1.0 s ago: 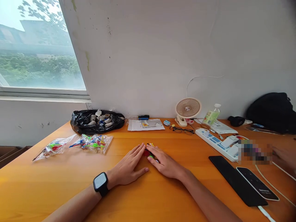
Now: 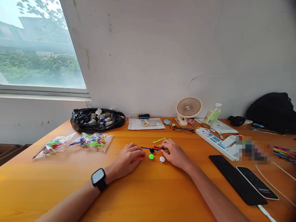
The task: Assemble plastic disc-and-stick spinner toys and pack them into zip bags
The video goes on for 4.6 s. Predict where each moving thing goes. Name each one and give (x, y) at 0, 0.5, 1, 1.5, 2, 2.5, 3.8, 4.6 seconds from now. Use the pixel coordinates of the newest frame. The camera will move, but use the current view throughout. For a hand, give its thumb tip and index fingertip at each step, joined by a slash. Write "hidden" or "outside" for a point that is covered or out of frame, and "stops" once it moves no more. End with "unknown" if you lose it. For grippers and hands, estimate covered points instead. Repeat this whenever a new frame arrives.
red plastic disc: (142, 155) (146, 162) (145, 157) (144, 155) (143, 154) (144, 153) (128, 134) (130, 136)
red plastic stick: (157, 148) (158, 148) (152, 139) (141, 154) (146, 155) (142, 154) (128, 135) (131, 135)
left hand: (143, 158)/(148, 156) (149, 167)/(149, 162) (148, 160)/(149, 155) (147, 157)/(148, 154) (145, 154)/(144, 154) (141, 150)/(144, 149) (127, 135)/(127, 132) (129, 138)/(129, 135)
right hand: (162, 149)/(160, 150) (164, 147)/(162, 149) (158, 144)/(156, 145) (149, 156)/(144, 158) (148, 156)/(146, 157) (150, 151)/(148, 152) (141, 168)/(137, 155) (159, 155)/(158, 157)

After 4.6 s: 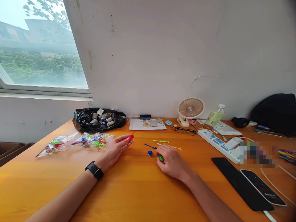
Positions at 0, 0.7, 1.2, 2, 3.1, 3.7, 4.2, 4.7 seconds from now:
blue plastic disc: (150, 153) (150, 153) (150, 153) (147, 158) stops
blue plastic stick: (150, 146) (149, 146) (151, 145) (148, 149) (149, 158) (148, 160) (151, 158) (149, 160)
left hand: (130, 139)/(131, 136) (131, 143)/(128, 141) (123, 148)/(134, 139) (145, 158)/(150, 156) (144, 161)/(150, 159) (147, 162)/(148, 163) (146, 163)/(150, 160) (136, 156)/(146, 146)
right hand: (161, 157)/(159, 158) (158, 154)/(153, 152) (156, 154)/(152, 153) (155, 151)/(149, 150) (154, 158)/(149, 162) (154, 159)/(150, 163) (156, 149)/(154, 146) (170, 135)/(168, 138)

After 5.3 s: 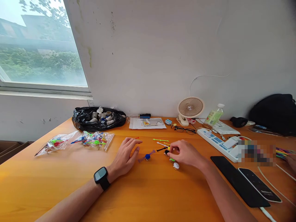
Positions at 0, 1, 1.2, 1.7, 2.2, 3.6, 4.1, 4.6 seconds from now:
blue plastic disc: (148, 157) (148, 157) (148, 157) (148, 157) (148, 157) (141, 149) hidden hidden
blue plastic stick: (149, 155) (149, 155) (149, 155) (149, 155) (149, 155) (143, 145) (140, 146) (138, 142)
green plastic disc: (172, 160) (172, 158) (172, 158) (172, 158) (164, 153) (158, 153) stops
green plastic stick: (160, 140) (160, 140) (160, 140) (160, 140) (160, 140) (160, 140) (156, 145) (157, 147)
black plastic disc: (167, 152) (176, 146) (176, 146) hidden hidden (182, 148) stops
black plastic stick: (161, 149) (171, 148) (172, 148) (175, 148) stops
white plastic stick: (162, 144) (170, 144) (170, 144) (173, 145) stops
left hand: (138, 148)/(143, 144) (145, 158)/(150, 155) (144, 157)/(149, 154) (144, 156)/(149, 154) (145, 159)/(150, 155) (137, 151)/(143, 150) (146, 162)/(152, 157) (144, 159)/(150, 152)
right hand: (169, 153)/(171, 155) (176, 146)/(175, 148) (177, 148)/(174, 148) (175, 147)/(173, 147) (165, 154)/(163, 153) (160, 147)/(157, 144) (163, 147)/(160, 149) (161, 147)/(160, 150)

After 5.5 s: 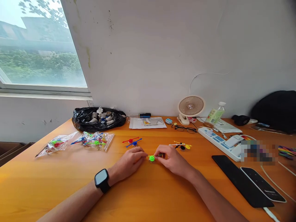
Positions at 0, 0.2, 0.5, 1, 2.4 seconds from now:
green plastic stick: (156, 156) (157, 157) (151, 157) (150, 159) (152, 156)
left hand: (145, 158)/(151, 158) (145, 159)/(151, 160) (141, 159)/(152, 158) (145, 162)/(150, 163) (141, 152)/(146, 144)
right hand: (155, 157)/(155, 160) (156, 158)/(156, 162) (155, 157)/(153, 164) (153, 159)/(153, 165) (178, 144)/(175, 144)

